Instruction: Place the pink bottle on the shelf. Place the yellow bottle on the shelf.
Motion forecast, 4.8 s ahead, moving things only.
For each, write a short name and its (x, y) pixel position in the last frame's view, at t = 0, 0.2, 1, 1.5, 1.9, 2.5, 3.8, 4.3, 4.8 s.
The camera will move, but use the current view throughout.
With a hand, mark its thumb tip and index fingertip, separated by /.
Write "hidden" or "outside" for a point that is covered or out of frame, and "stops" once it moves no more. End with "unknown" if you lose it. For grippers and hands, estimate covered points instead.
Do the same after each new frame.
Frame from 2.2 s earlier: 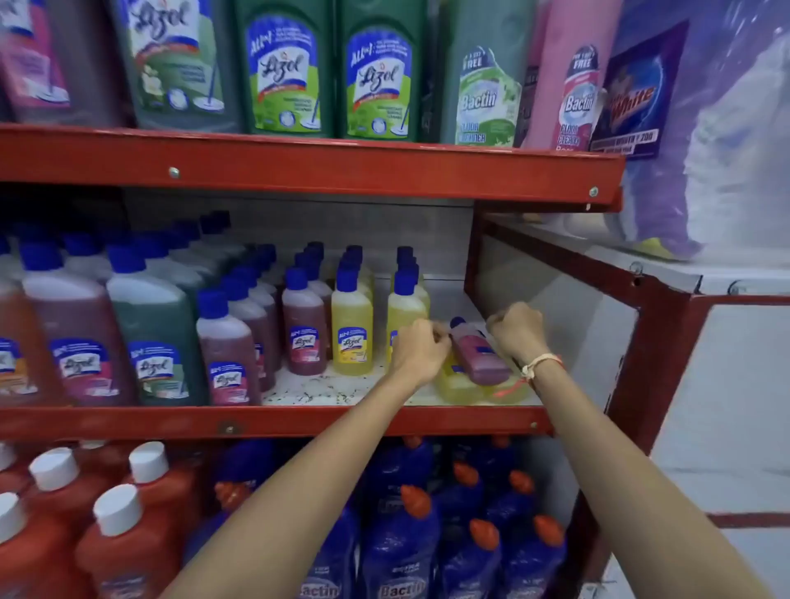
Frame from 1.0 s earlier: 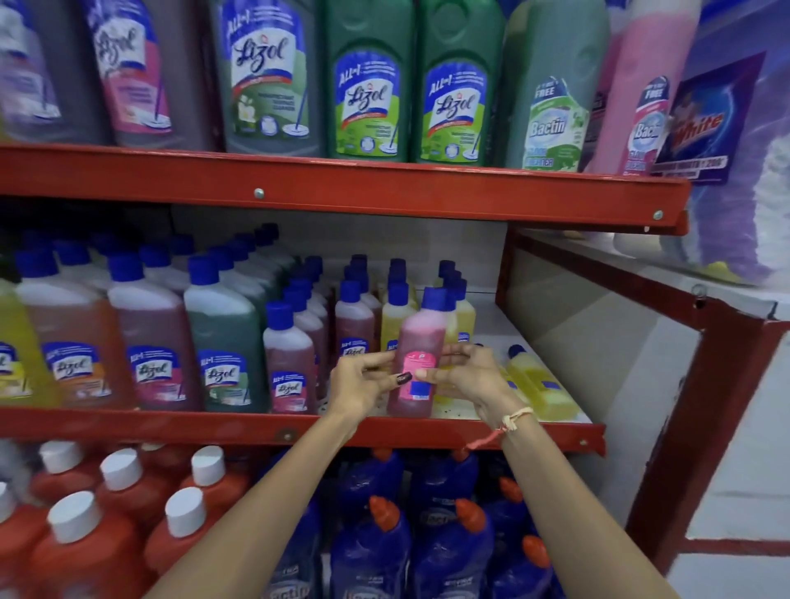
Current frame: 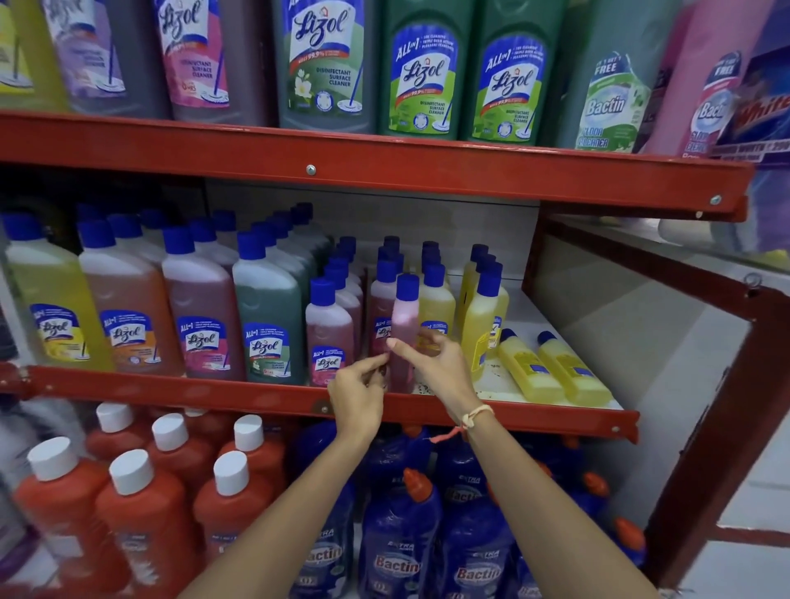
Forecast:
small yellow Lizol bottle with blue cap: (528, 369) (528, 369) (528, 369) (528, 369) (528, 369) (535, 364) (447, 340) (446, 335) (444, 334)
left hand: (379, 376)/(387, 354) (381, 378)/(384, 353) (430, 380)/(437, 353) (471, 359)/(477, 341) (475, 362)/(471, 343) (538, 387)/(511, 375) (422, 375)/(423, 353) (438, 368)/(434, 359) (563, 378)/(556, 381)
right hand: (392, 340)/(409, 328) (403, 351)/(416, 331) (452, 344)/(493, 346) (478, 358)/(482, 335) (484, 356)/(489, 332) (540, 377)/(556, 366) (447, 359)/(449, 338) (465, 352)/(468, 331) (568, 364)/(598, 370)

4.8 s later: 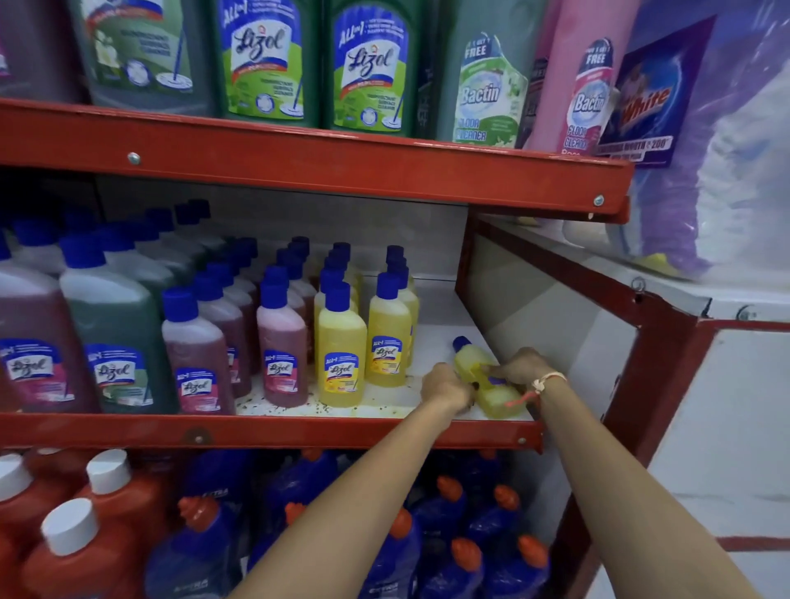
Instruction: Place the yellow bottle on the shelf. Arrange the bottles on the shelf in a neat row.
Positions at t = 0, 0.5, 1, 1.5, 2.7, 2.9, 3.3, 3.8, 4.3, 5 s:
small pink Lizol bottle with blue cap: (283, 350) (283, 350) (283, 350) (283, 350) (281, 352) (271, 355) (263, 356) stops
small yellow Lizol bottle with blue cap: (485, 377) (455, 353) (415, 356) (413, 354) stops
left hand: (472, 388)/(467, 390) (448, 384)/(438, 364) (388, 394)/(395, 370) (387, 386)/(391, 360) (231, 380)/(255, 380) (216, 381)/(252, 392) (210, 387)/(238, 434) (295, 391)/(302, 363) (304, 382)/(316, 367) (300, 407)/(301, 381)
right hand: (480, 372)/(507, 378) (462, 371)/(466, 350) (407, 368)/(422, 349) (405, 376)/(414, 347) (297, 369)/(284, 396) (291, 375)/(273, 403) (285, 381)/(265, 416) (360, 381)/(368, 361) (353, 379)/(341, 380) (359, 381)/(360, 422)

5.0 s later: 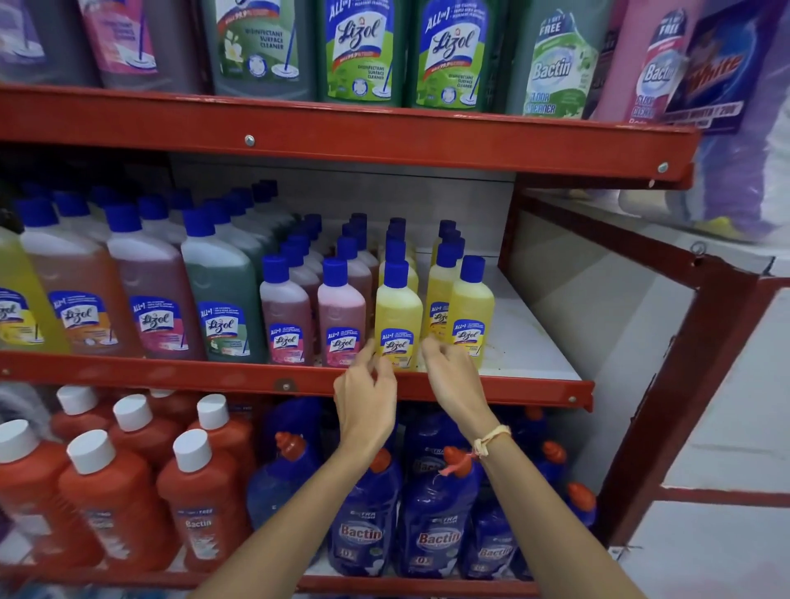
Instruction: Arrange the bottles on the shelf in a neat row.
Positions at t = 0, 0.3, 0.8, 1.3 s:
left hand: (379, 357)/(375, 337) (447, 347)/(435, 321) (443, 366)/(440, 339) (446, 367)/(439, 342)
right hand: (428, 337)/(432, 371) (508, 330)/(497, 347) (481, 348)/(470, 376) (479, 345)/(463, 370)

